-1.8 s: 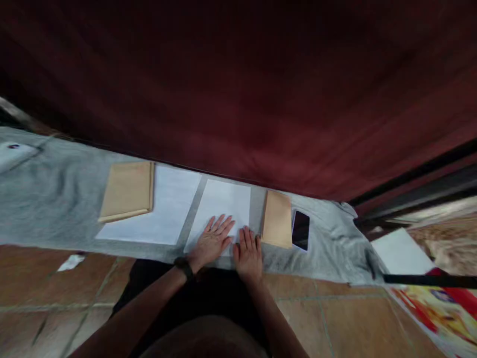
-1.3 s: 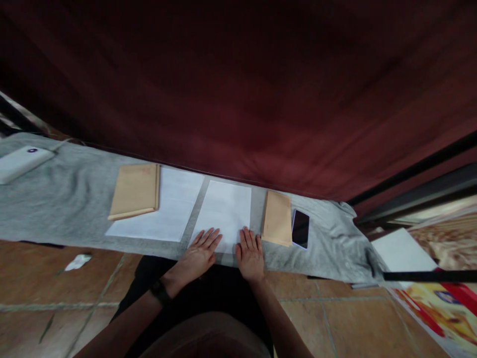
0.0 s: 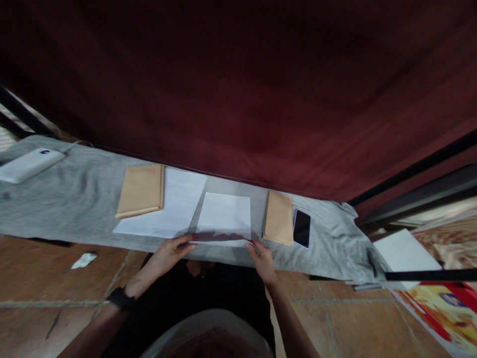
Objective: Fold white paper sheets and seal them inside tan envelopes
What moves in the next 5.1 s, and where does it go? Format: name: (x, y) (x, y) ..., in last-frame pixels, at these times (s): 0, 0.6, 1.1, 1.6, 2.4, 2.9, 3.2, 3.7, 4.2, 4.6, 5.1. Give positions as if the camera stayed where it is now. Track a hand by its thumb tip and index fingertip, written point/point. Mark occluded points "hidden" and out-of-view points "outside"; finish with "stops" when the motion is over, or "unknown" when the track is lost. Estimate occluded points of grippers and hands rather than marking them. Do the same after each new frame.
left hand: (195, 245)/(198, 243) (195, 233)/(193, 240) (201, 216)/(199, 221) (204, 208)/(200, 210) (204, 209)/(202, 209) (232, 215)/(230, 206) (221, 214)/(218, 202) (218, 215)/(218, 203) (215, 213)/(210, 201) (234, 219)/(233, 208) (228, 212)/(225, 201)
right hand: (248, 244)/(244, 244) (248, 238)/(244, 243) (246, 227)/(248, 230) (247, 217)/(250, 220) (228, 223)/(230, 211) (229, 223)/(230, 211) (229, 220)/(231, 210) (223, 215)/(227, 205) (239, 218)/(244, 207) stops

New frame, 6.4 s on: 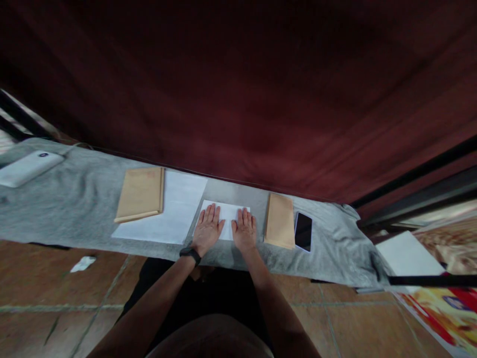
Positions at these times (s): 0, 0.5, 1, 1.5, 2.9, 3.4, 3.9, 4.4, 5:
left hand: (222, 221)/(218, 208) (218, 236)/(212, 220) (214, 237)/(208, 221) (215, 238)/(208, 221) (226, 226)/(221, 211) (221, 240)/(216, 224) (226, 237)/(227, 226) (226, 232)/(226, 235) (231, 252)/(235, 256)
right hand: (234, 222)/(241, 211) (241, 233)/(248, 221) (221, 240)/(221, 227) (230, 216)/(234, 205) (245, 235)/(250, 223) (247, 229)/(248, 229) (239, 225)/(240, 233) (247, 231)/(245, 222) (237, 236)/(235, 226)

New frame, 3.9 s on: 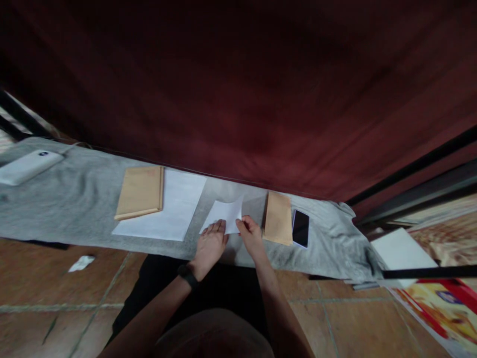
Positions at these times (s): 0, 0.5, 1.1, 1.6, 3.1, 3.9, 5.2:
left hand: (226, 233)/(226, 223) (225, 228)/(225, 231) (230, 247)/(234, 252) (219, 245)/(224, 234) (220, 223)/(217, 209) (220, 243)/(222, 227) (196, 242)/(209, 234)
right hand: (238, 220)/(238, 228) (245, 227)/(243, 218) (235, 232)/(234, 222) (231, 227)/(229, 217) (235, 221)/(240, 210) (228, 227)/(232, 214) (223, 222)/(226, 212)

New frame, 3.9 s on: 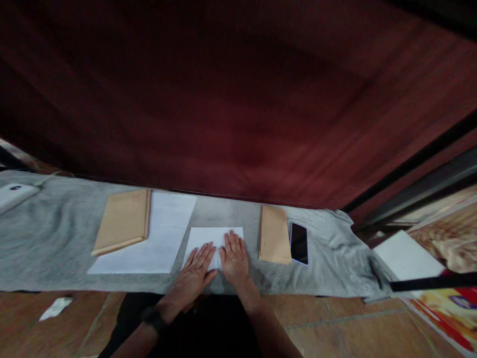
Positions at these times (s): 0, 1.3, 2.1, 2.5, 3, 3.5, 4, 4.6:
left hand: (213, 271)/(215, 251) (186, 273)/(201, 261) (211, 245)/(203, 229) (209, 248)/(203, 233) (204, 261)/(203, 243) (203, 266)/(197, 246) (215, 248)/(211, 232) (212, 248)/(209, 232)
right hand: (222, 250)/(225, 235) (216, 245)/(219, 233) (226, 242)/(235, 230) (228, 246)/(239, 233) (209, 256)/(212, 241) (230, 260)/(238, 243) (230, 260)/(238, 244) (225, 245)/(233, 232)

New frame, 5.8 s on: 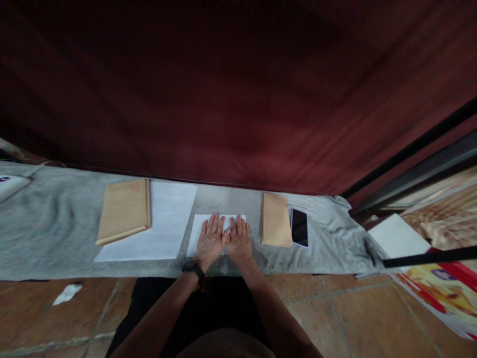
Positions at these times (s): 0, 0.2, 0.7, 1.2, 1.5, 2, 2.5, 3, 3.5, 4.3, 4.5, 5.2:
white paper sheet: (219, 234) (218, 234) (218, 234) (219, 234) (219, 233) (222, 217) (223, 232) (221, 238) stops
left hand: (226, 232)/(224, 218) (217, 230)/(211, 216) (214, 248)/(213, 231) (215, 248)/(213, 231) (212, 249)/(211, 232) (186, 245)/(183, 227) (235, 238)/(240, 229) (215, 228)/(214, 216) (202, 265)/(214, 251) stops
right hand: (229, 233)/(232, 219) (227, 232)/(233, 219) (231, 236)/(239, 222) (242, 235)/(247, 228) (242, 235)/(241, 238) (236, 232)/(230, 229) (233, 261)/(224, 250) (233, 264)/(224, 253) (233, 266)/(223, 254) (225, 232)/(228, 218) (219, 225)/(225, 212) (225, 267)/(222, 248)

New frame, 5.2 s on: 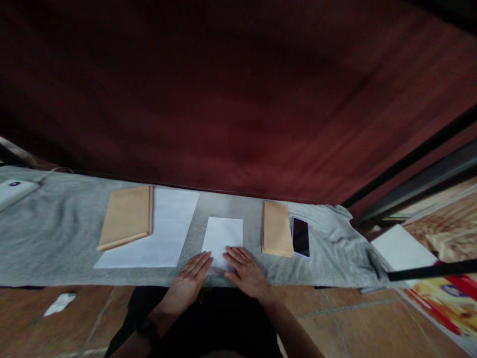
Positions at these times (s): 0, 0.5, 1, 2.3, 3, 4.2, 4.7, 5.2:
left hand: (203, 275)/(215, 262) (221, 276)/(227, 255) (215, 271)/(219, 249) (195, 269)/(207, 261) (205, 248)/(206, 252) (208, 237)/(203, 243) (208, 238)/(204, 241) (209, 236)/(206, 235)
right hand: (225, 276)/(223, 257) (233, 277)/(227, 262) (230, 286)/(227, 262) (245, 267)/(232, 261) (241, 248)/(239, 252) (242, 241)/(243, 242) (227, 240)/(227, 229) (222, 245)/(231, 230)

